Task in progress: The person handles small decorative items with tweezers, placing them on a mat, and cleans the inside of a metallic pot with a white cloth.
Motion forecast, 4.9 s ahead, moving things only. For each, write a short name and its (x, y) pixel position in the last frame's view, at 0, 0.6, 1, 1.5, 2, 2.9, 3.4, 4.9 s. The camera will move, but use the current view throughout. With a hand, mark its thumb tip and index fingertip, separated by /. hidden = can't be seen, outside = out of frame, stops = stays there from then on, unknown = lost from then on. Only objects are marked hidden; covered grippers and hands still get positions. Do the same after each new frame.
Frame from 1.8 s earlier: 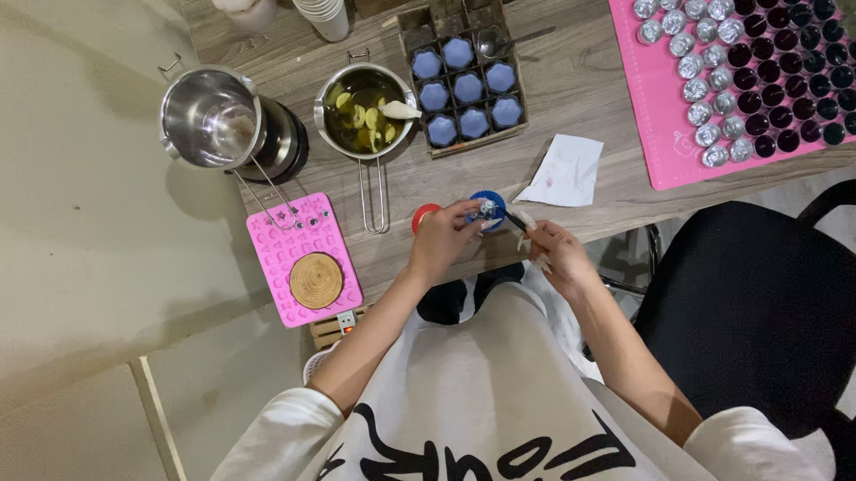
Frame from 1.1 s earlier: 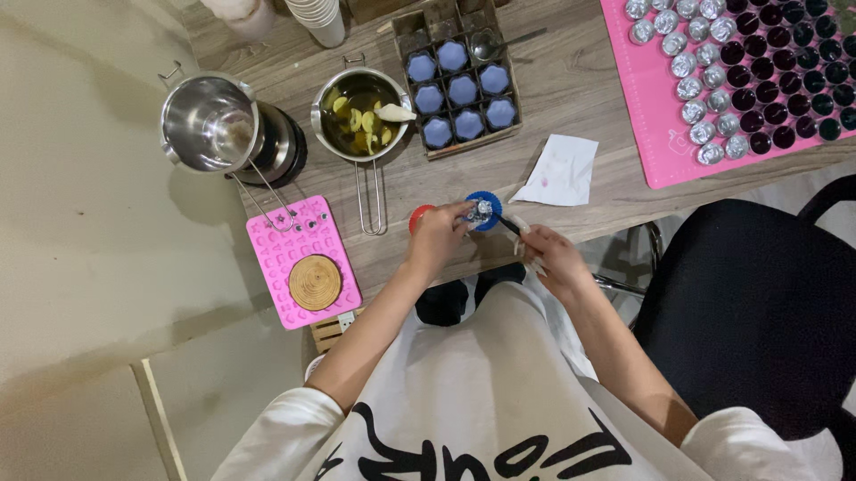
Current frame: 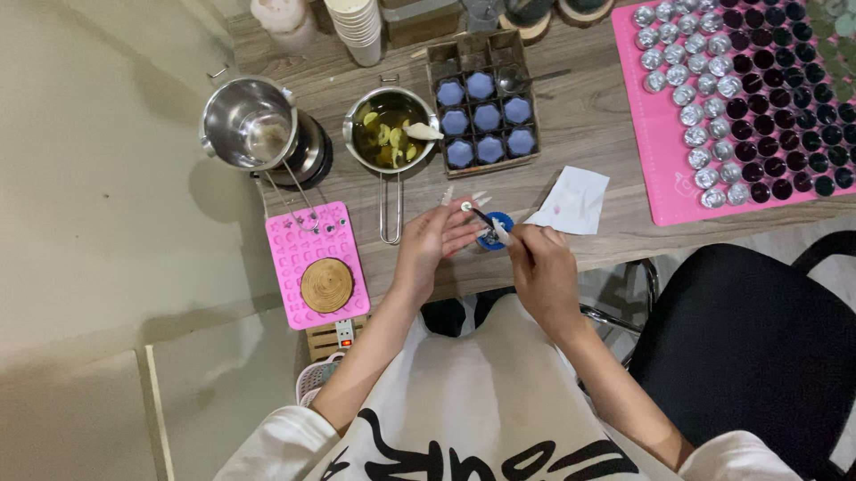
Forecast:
black tweezers: (487, 220) (480, 211) (490, 212) (501, 231) (498, 235) (493, 257) (490, 240) (473, 216)
small round metal wick tab: (465, 206) (464, 198) (471, 184) (484, 193) (491, 202) (478, 217) (478, 208) (441, 184)
left hand: (446, 202)/(467, 204) (452, 204)/(460, 190) (453, 203)/(458, 176) (481, 212)/(479, 180) (481, 219)/(485, 183) (482, 231)/(463, 159) (459, 220)/(451, 178) (437, 202)/(439, 170)
right hand: (509, 237)/(512, 235) (499, 232)/(501, 234) (509, 226)/(500, 236) (512, 224)/(498, 246) (511, 227)/(507, 263) (502, 235)/(484, 252) (503, 232)/(499, 264) (498, 221)/(470, 231)

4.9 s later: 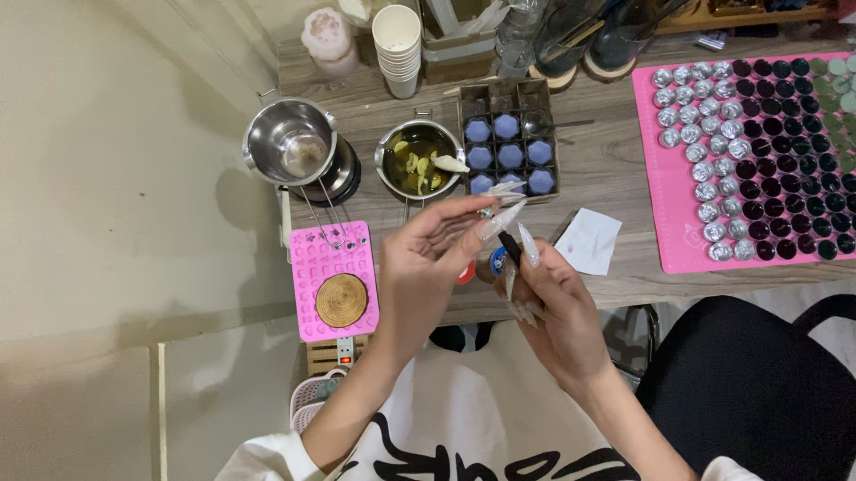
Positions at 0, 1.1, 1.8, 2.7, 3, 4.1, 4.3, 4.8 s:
black tweezers: (510, 246) (505, 239) (504, 245) (474, 264) (469, 261) (446, 236) (447, 233) (450, 230)
small round metal wick tab: (487, 212) (489, 207) (481, 215) hidden hidden (412, 214) stops
short white candle wick: hidden hidden hidden (461, 268) (458, 264) (415, 225) (415, 224) (421, 219)
left hand: (485, 228)/(488, 200) (438, 213)/(454, 209) (458, 213)/(491, 206) (404, 226)/(415, 222) (396, 229)/(412, 223) (391, 216)/(416, 203) (392, 217)/(417, 203) (399, 218)/(418, 206)
right hand: (533, 254)/(505, 260) (523, 246)/(516, 275) (515, 238)/(506, 252) (481, 269)/(481, 265) (478, 266)/(475, 261) (470, 238)/(467, 258) stops

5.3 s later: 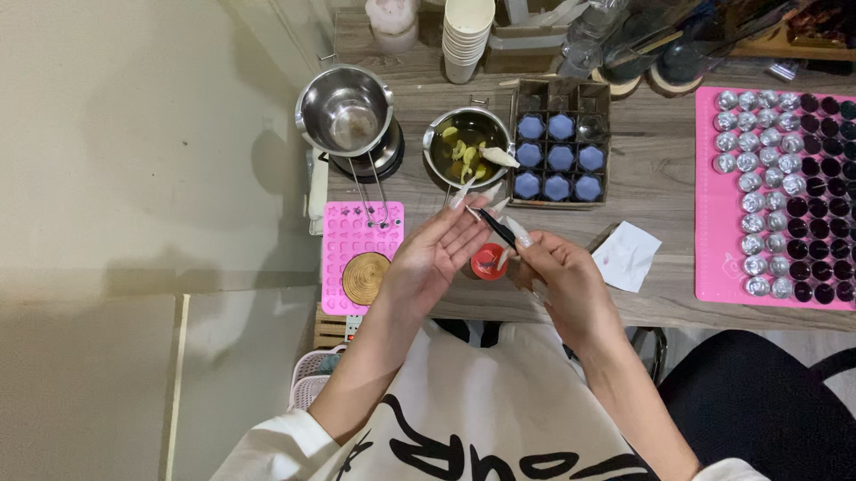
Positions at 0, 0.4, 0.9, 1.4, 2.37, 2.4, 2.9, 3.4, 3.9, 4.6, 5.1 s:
black tweezers: (502, 230) (505, 228) (505, 233) (498, 236) (506, 233) (511, 231) (516, 227) (511, 229) (502, 231) (845, 260) hidden
short white candle wick: (475, 215) (476, 214) (473, 215) (461, 212) (466, 201) (464, 198) (474, 203) (470, 206) (476, 212) hidden hidden
left hand: (450, 205)/(473, 196) (454, 210)/(473, 202) (451, 208)/(474, 203) (438, 204)/(463, 197) (444, 204)/(457, 199) (440, 203)/(452, 197) (464, 215)/(465, 195) (463, 218)/(464, 198) (472, 225)/(467, 202) (580, 226)/(580, 217) (639, 232)/(639, 248)
right hand: (526, 240)/(512, 257) (527, 238)/(518, 252) (524, 245)/(518, 261) (524, 248)/(514, 263) (531, 249)/(525, 260) (535, 249)/(530, 260) (523, 246)/(533, 232) (519, 250)/(525, 240) (529, 257)/(530, 247) (847, 292)/(838, 294) outside

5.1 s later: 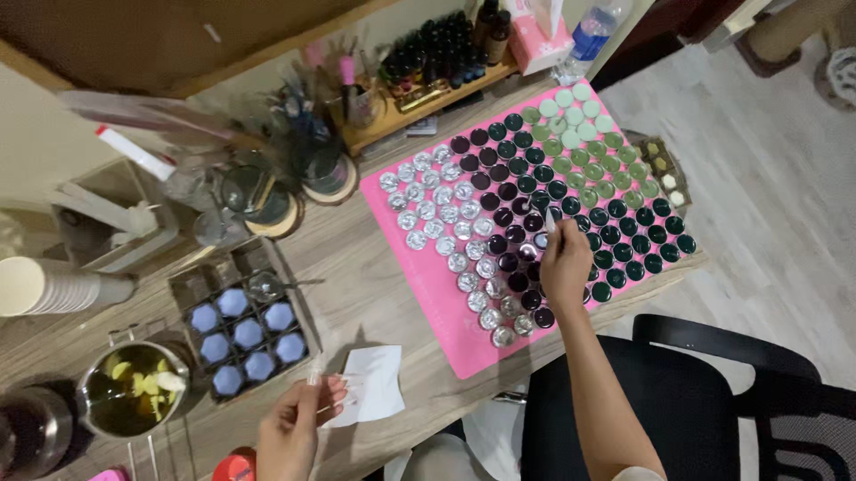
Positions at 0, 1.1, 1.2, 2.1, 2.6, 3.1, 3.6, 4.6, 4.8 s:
black tweezers: hidden hidden hidden hidden (374, 345) (308, 451) (307, 467) (315, 470) (306, 478)
left hand: (312, 379)/(335, 380) (367, 346)/(373, 346) (368, 344)/(376, 346) (357, 350)/(366, 361) (235, 461)/(242, 459) outside outside outside outside
right hand: (554, 228)/(556, 233) (528, 209)/(529, 211) (527, 210)/(528, 211) (541, 208)/(544, 212) (396, 361)/(394, 362) (326, 454)/(333, 442) (316, 470)/(320, 462) (329, 466)/(330, 470) (321, 473)/(320, 480)

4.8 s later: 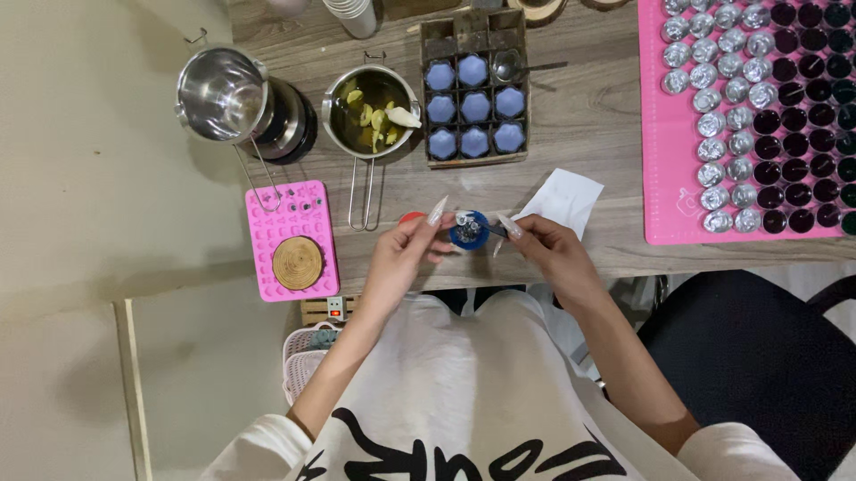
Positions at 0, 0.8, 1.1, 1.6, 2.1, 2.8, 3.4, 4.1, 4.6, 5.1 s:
black tweezers: (495, 230) (494, 223) (499, 213) (507, 226) (499, 229) (473, 228) (498, 219) (454, 216) (449, 212) (442, 209)
small round metal wick tab: hidden hidden hidden hidden hidden hidden (463, 211) (427, 201) stops
left hand: (431, 221)/(451, 220) (425, 216)/(450, 214) (402, 208)/(427, 204) (379, 205)/(406, 204) (385, 207)/(407, 208) (393, 211)/(412, 213) (423, 218)/(436, 213) (395, 195)/(430, 188) stops
right hand: (513, 231)/(504, 239) (521, 223)/(510, 235) (523, 220)/(518, 230) (510, 231)/(515, 228) (502, 239)/(508, 230) (478, 237)/(482, 236) (515, 223)/(510, 231) (486, 232)/(489, 227) (484, 232)/(485, 230) (470, 228)/(474, 229)

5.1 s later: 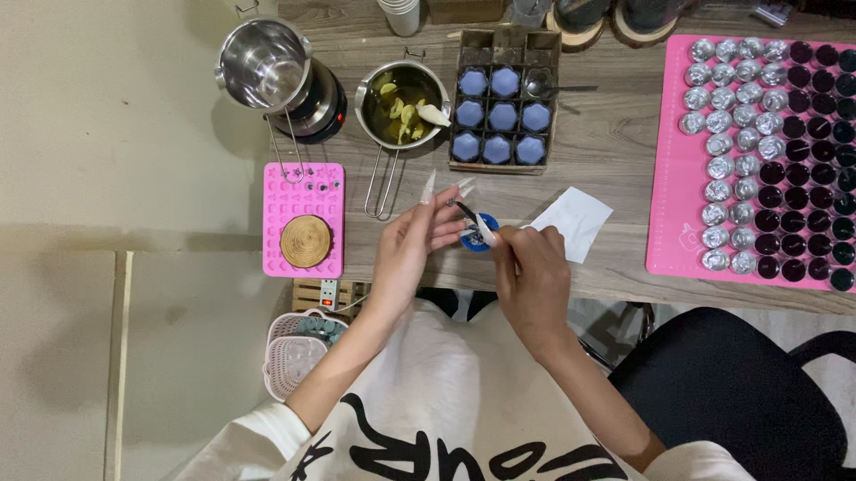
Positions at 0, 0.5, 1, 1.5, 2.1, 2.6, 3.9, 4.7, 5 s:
black tweezers: (469, 215) (467, 212) (486, 222) (493, 228) (505, 221) (501, 225) (527, 246) (511, 220) (505, 217)
small round metal wick tab: (453, 200) (458, 196) (462, 191) (471, 200) (463, 194) (462, 192) (484, 234) hidden hidden
left hand: (424, 199)/(453, 191) (437, 199)/(448, 186) (462, 211)/(457, 169) (477, 210)/(483, 182) (470, 209)/(475, 168) (463, 208)/(471, 172) (474, 250)/(476, 234) (482, 251)/(473, 225) (482, 251)/(472, 223)
right hand: (493, 237)/(497, 238) (492, 227)/(485, 239) (501, 222)/(493, 234) (502, 222)/(483, 217) (525, 228)/(508, 232) (521, 235)/(506, 251) (543, 261)/(541, 264) (518, 215)/(520, 214) (515, 215)/(516, 212)

